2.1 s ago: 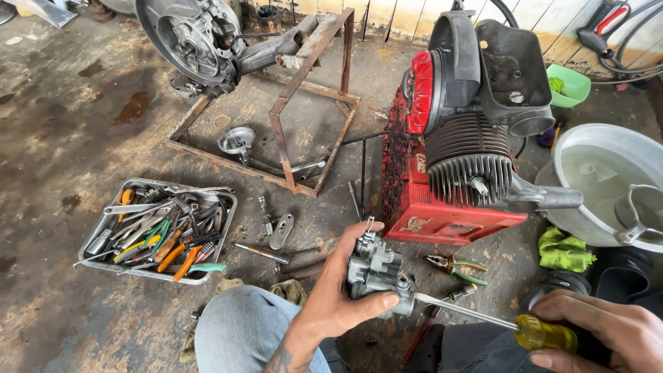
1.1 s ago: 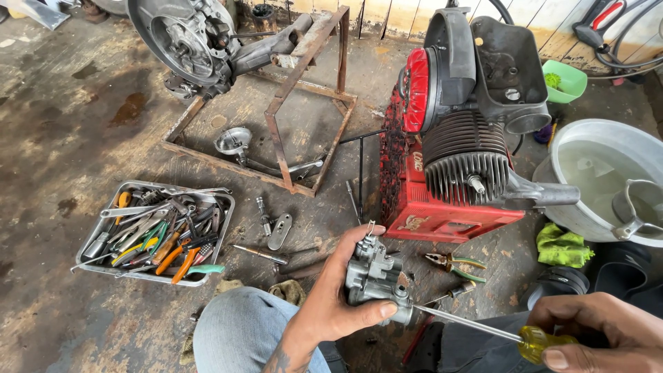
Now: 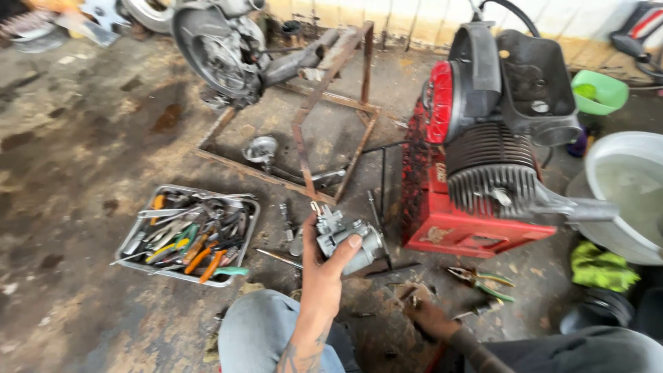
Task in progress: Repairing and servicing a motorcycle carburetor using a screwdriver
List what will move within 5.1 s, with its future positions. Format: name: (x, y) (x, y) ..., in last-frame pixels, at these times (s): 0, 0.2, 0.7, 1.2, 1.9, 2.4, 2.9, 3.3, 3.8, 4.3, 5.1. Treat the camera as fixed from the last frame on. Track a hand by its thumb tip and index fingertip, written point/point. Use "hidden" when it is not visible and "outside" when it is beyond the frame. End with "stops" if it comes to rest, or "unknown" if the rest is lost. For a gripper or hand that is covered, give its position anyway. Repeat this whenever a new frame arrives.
grey metal carburetor: (347, 240) (356, 250) (373, 257) (418, 283) (426, 287) (442, 283) (449, 281) (453, 286) (468, 275) (441, 285) (429, 279)
screwdriver with yellow and black handle: (435, 346) (416, 345) (406, 340) (410, 336) stops
left hand: (353, 245)/(329, 213) (327, 243)/(335, 220) (339, 250)/(356, 227) (394, 267)/(406, 259) (393, 263)/(427, 268) (425, 288)/(423, 259) (464, 305)/(420, 250) (468, 308)/(423, 264) (454, 297)/(435, 261) (454, 309)/(440, 272) (406, 274)/(414, 245)
right hand: (413, 314)/(409, 316) (413, 345)/(410, 326) (399, 329)/(398, 312) (422, 317)/(422, 272) (436, 321)/(449, 286) (459, 310)/(467, 285) (461, 302)/(447, 255) (475, 284)/(448, 259) (465, 288)/(479, 252) (434, 309)/(456, 270) (442, 325)/(449, 264)

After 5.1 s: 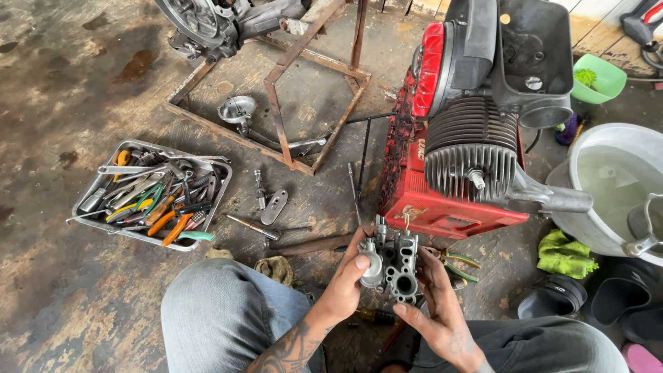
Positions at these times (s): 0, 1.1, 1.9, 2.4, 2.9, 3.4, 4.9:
grey metal carburetor: (391, 263) (390, 294) (376, 288) (387, 296) (402, 292) (399, 279) (390, 254)
left hand: (366, 257)/(380, 227) (354, 281)/(399, 254) (345, 231)/(398, 258) (367, 257)/(383, 260) (403, 314)/(407, 275) (395, 269)/(404, 257) (390, 260)/(386, 231)
right hand: (399, 310)/(414, 249) (404, 341)/(417, 268) (442, 295)/(433, 269) (436, 279)/(429, 277) (434, 259)/(431, 264) (437, 253)/(427, 244) (421, 281)/(412, 256)

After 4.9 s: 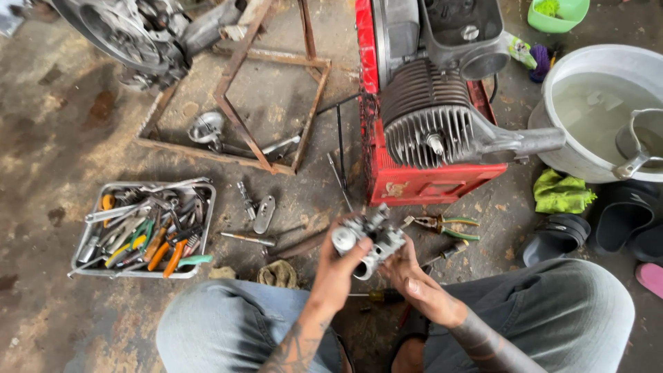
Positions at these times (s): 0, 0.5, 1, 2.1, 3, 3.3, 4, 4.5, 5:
grey metal carburetor: (368, 240) (286, 229) (248, 226) (270, 226) (297, 226) (296, 219) (345, 222) (356, 230) (344, 235)
small brass carburetor jet: (355, 239) (355, 239) (355, 239) (355, 239) (354, 252) (342, 250) (93, 206) hidden (104, 218)
left hand: (368, 246)/(361, 218) (265, 219)/(276, 207) (213, 221)/(241, 201) (249, 216)/(270, 203) (277, 231)/(292, 215) (283, 237)/(289, 200) (344, 257)/(329, 213) (355, 267)/(337, 208) (353, 281)/(338, 198)
right hand: (406, 258)/(392, 237) (402, 264)/(411, 255) (434, 264)/(440, 264) (381, 259)/(388, 247) (376, 260)/(383, 258) (358, 231)/(357, 226) (373, 250)/(378, 240) (373, 259)/(375, 248) (372, 262)/(377, 253)

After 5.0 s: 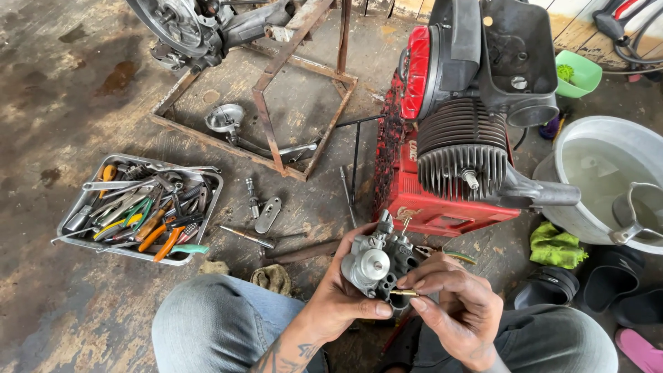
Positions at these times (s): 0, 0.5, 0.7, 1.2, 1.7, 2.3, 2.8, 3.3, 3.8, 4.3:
grey metal carburetor: (381, 266) (375, 262) (375, 260) (367, 254) (370, 256) (372, 259) (357, 250) (339, 244) (304, 229) (311, 233)
screwdriver with yellow and black handle: (365, 323) (365, 323) (365, 323) (365, 323) (365, 323) (365, 323) (365, 323) (373, 319) (388, 263) (448, 270)
small brass carburetor jet: (404, 293) (393, 283) (389, 281) hidden hidden hidden hidden hidden hidden hidden
left hand: (387, 317)/(377, 226) (390, 312)/(374, 223) (393, 308)/(371, 223) (391, 293)/(360, 216) (395, 294)/(358, 218) (395, 294)/(360, 219) (356, 289)/(347, 211) (301, 247)/(336, 214) (256, 233)/(305, 191) (267, 234)/(305, 193)
right hand: (410, 302)/(418, 294) (405, 296)/(410, 284) (402, 289)/(404, 280) (397, 277)/(398, 268) (395, 277)/(401, 265) (397, 279)/(400, 271) (378, 274)/(374, 258) (371, 315)/(372, 312) (393, 280)/(389, 252) (475, 297)/(473, 256)

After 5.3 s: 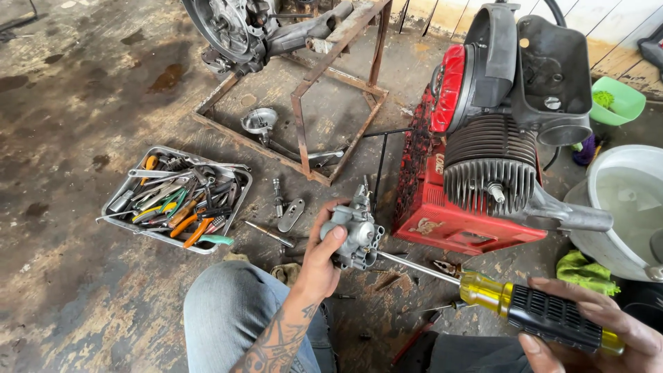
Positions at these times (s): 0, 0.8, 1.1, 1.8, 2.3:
grey metal carburetor: (354, 234) (357, 235) (357, 236) (372, 241) (377, 245)
screwdriver with yellow and black handle: (487, 292) (481, 292) (491, 292) (460, 252) (493, 263)
left hand: (343, 231)/(350, 202) (351, 230)/(355, 206) (352, 231)/(355, 207) (376, 244)/(368, 221) (380, 242)/(373, 225)
right hand: (530, 349)/(583, 305) (531, 337)/(593, 325) (548, 339)/(605, 309) (393, 273)/(393, 261) (396, 271)/(399, 262)

